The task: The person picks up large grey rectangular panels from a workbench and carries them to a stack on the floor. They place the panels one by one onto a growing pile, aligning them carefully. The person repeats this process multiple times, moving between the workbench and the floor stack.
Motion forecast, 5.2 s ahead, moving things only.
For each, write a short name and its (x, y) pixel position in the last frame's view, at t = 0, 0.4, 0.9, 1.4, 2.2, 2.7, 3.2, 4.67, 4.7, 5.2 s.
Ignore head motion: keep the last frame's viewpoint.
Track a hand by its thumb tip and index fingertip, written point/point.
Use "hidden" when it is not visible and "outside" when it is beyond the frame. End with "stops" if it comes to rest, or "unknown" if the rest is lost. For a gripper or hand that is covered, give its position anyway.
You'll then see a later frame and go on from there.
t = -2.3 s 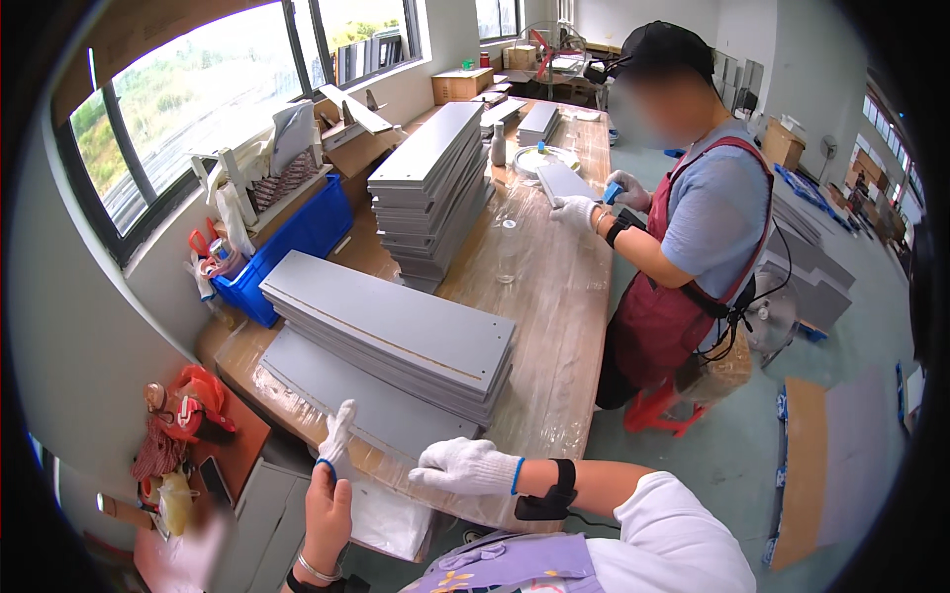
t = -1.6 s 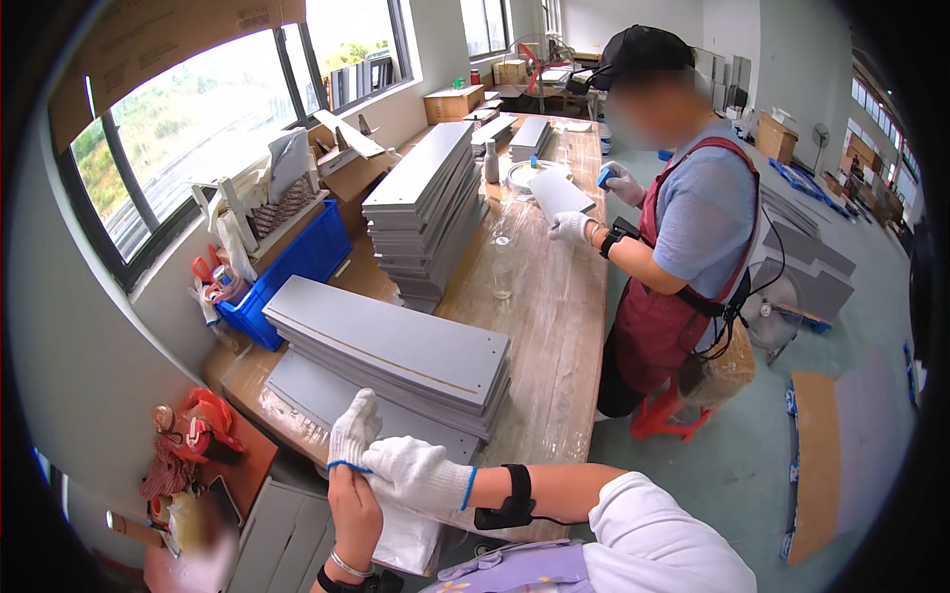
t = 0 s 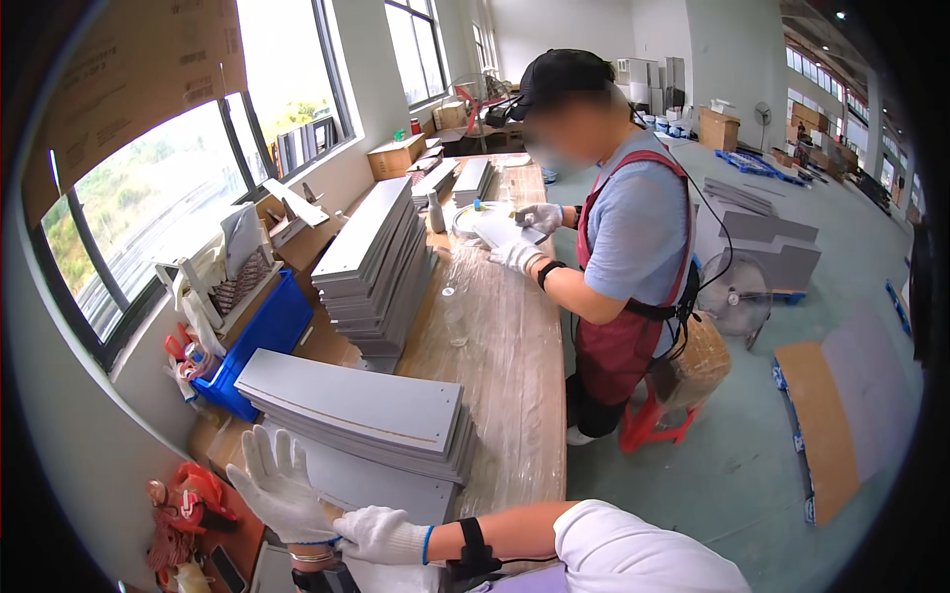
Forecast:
small bundle of long grey panels: (349, 480) (349, 480) (349, 480) (349, 480) (349, 480) (340, 481) (345, 484) (346, 544) (348, 549) outside
left hand: (233, 470)/(252, 431) (245, 472)/(274, 427) (270, 482)/(310, 434) (281, 495)/(301, 453) (347, 521)/(366, 524) (391, 519)/(401, 518) (382, 524)/(393, 521) outside outside outside
right hand: (340, 540)/(347, 529) (341, 538)/(330, 519) (347, 548)/(338, 533) (372, 580)/(369, 572) (455, 502)/(467, 514) (448, 496)/(454, 503) (449, 505)/(458, 504) (386, 551)/(402, 559) (380, 549)/(394, 558) (352, 550)/(357, 559)

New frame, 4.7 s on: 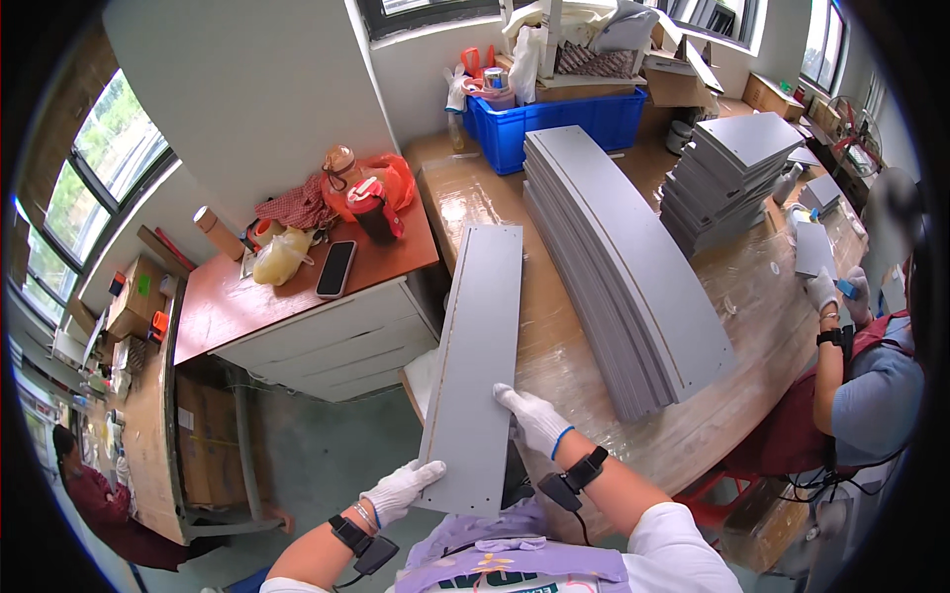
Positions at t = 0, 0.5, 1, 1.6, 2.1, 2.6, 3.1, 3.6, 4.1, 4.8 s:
small bundle of long grey panels: (478, 363) (407, 432) (398, 540) outside outside hidden hidden hidden hidden hidden
left hand: (439, 467)/(442, 468) (352, 539)/(342, 523) (287, 532)/(299, 502) outside outside outside unknown
right hand: (500, 388)/(493, 400) (475, 361)/(464, 367) (503, 525)/(492, 509) outside unknown

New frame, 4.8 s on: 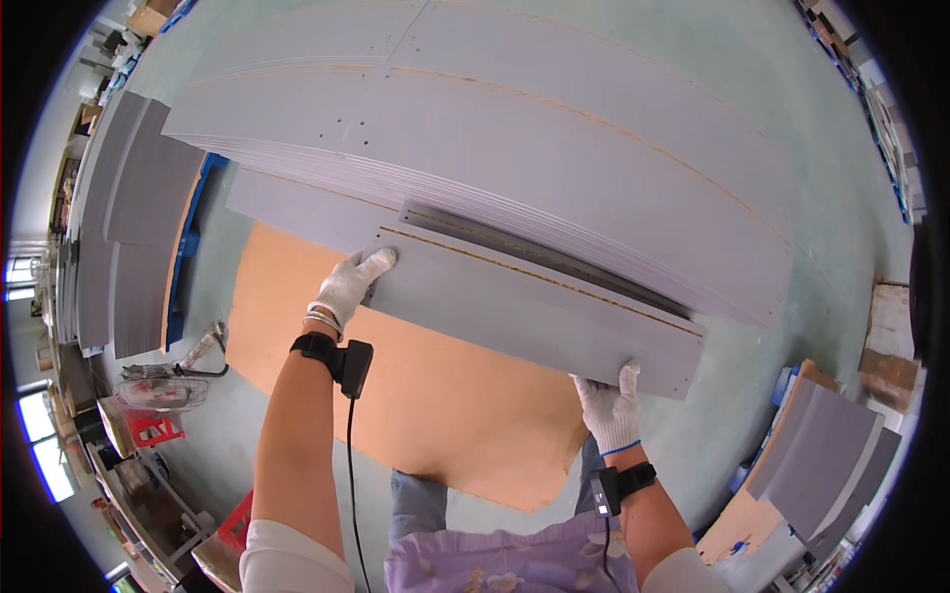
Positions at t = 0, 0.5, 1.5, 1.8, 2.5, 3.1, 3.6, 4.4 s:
small bundle of long grey panels: (531, 311) (529, 310) (534, 286) (539, 294) (540, 289) (502, 291) stops
left hand: (388, 259)/(376, 264) (413, 281)/(425, 285) (402, 228)/(392, 257) (396, 229)/(387, 266) (383, 223)/(387, 253) (343, 326)/(325, 325) (354, 556)/(351, 542) outside
right hand: (635, 364)/(610, 352) (678, 375)/(648, 367) (690, 358)/(688, 350) (677, 369)/(685, 354) (700, 350)/(687, 349) (691, 337)/(675, 340) (766, 389)/(747, 388) (705, 502)/(683, 517)

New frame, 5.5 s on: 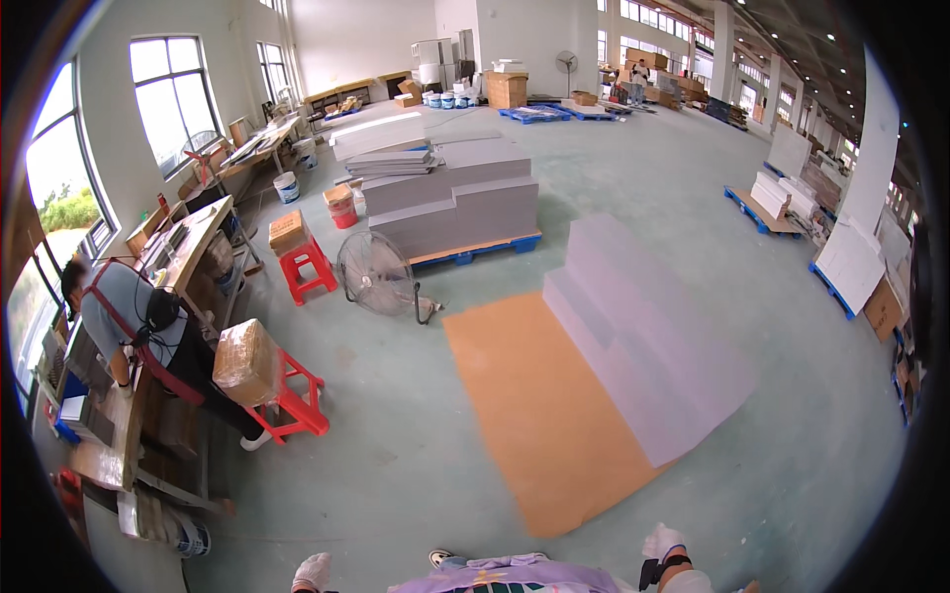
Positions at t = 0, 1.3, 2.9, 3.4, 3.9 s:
left hand: (327, 568)/(323, 562) (298, 520)/(299, 521) (158, 586)/(163, 587) (95, 488)/(108, 493) (84, 420)/(102, 436)
right hand: (658, 525)/(649, 533) (454, 413)/(461, 428) (169, 461)/(170, 462) (100, 397)/(103, 400) (87, 393)/(101, 399)

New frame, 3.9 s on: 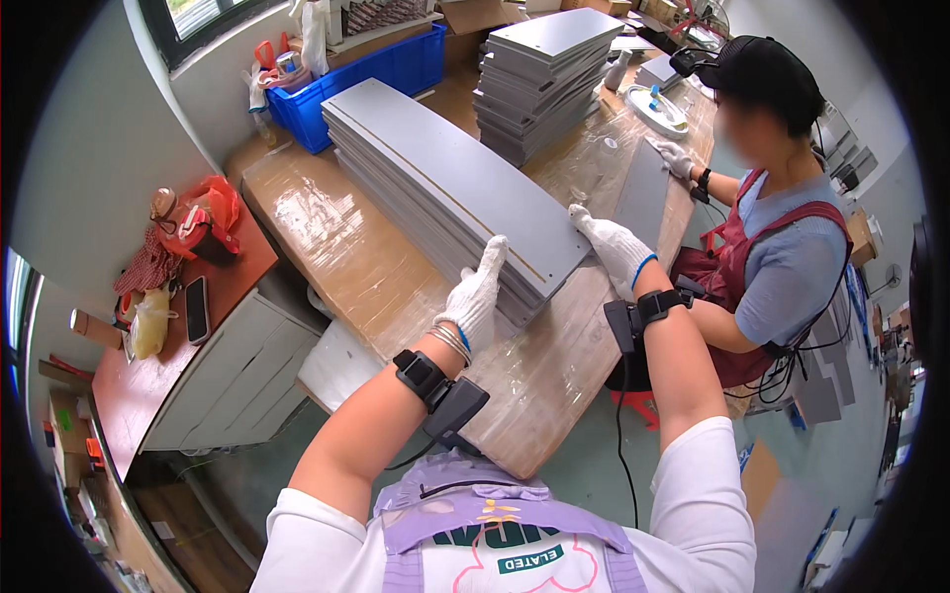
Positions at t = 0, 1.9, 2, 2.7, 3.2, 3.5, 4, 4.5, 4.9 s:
thick bundle of long grey panels: (453, 175) (398, 397) (398, 395) (405, 353) (385, 399) (397, 487) outside outside outside
left hand: (499, 245)/(473, 268) (306, 519)/(327, 489) (307, 513)/(326, 487) (287, 490)/(307, 470) (227, 473)/(248, 457) (224, 418)/(249, 411) (442, 487)/(458, 483) (637, 580)/(626, 577) (714, 588)/(705, 582)
right hand: (574, 208)/(571, 235) (443, 368)/(444, 367) (437, 373)/(445, 375) (494, 186)/(499, 215) (507, 253)/(497, 284) (552, 434)/(527, 428) outside outside outside

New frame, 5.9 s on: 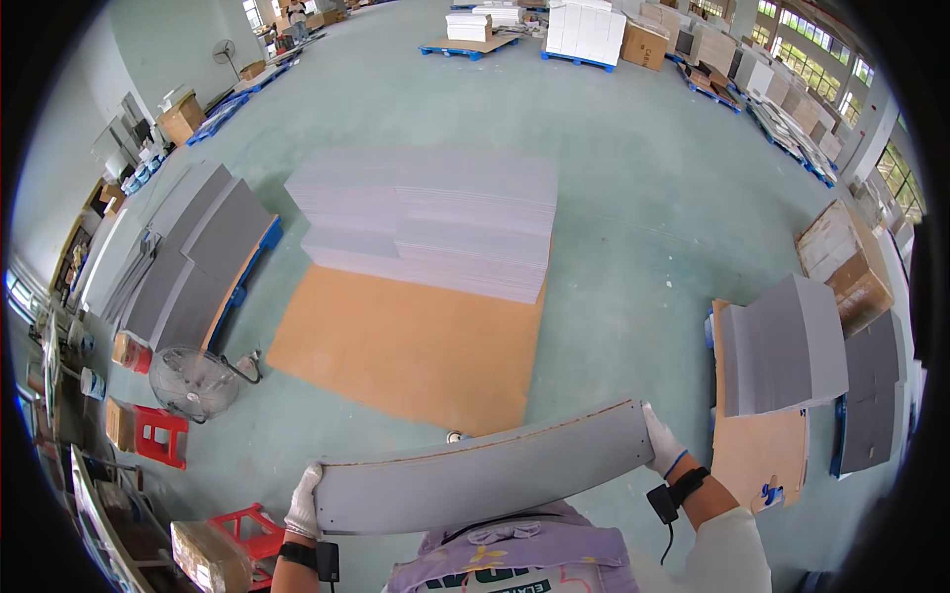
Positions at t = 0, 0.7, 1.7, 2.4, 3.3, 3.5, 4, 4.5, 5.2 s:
thick bundle of long grey panels: (487, 477) (492, 277) (469, 249) (468, 252) (465, 246) (466, 245) (465, 240) (470, 237) (474, 249)
left hand: (313, 461)/(328, 460) (373, 256)/(375, 268) (395, 211)/(394, 226) (411, 236)/(418, 246) (411, 226)/(418, 233) (413, 228)/(421, 237) (401, 224)/(409, 233) (410, 223)/(415, 233) (384, 222)/(383, 235)
right hand: (627, 441)/(634, 409) (605, 258)/(590, 273) (584, 261)/(574, 267) (583, 275)/(574, 277) (579, 270)/(572, 271) (575, 267)/(567, 270) (574, 254)/(562, 262) (573, 254)/(554, 269) (560, 287)/(564, 270)

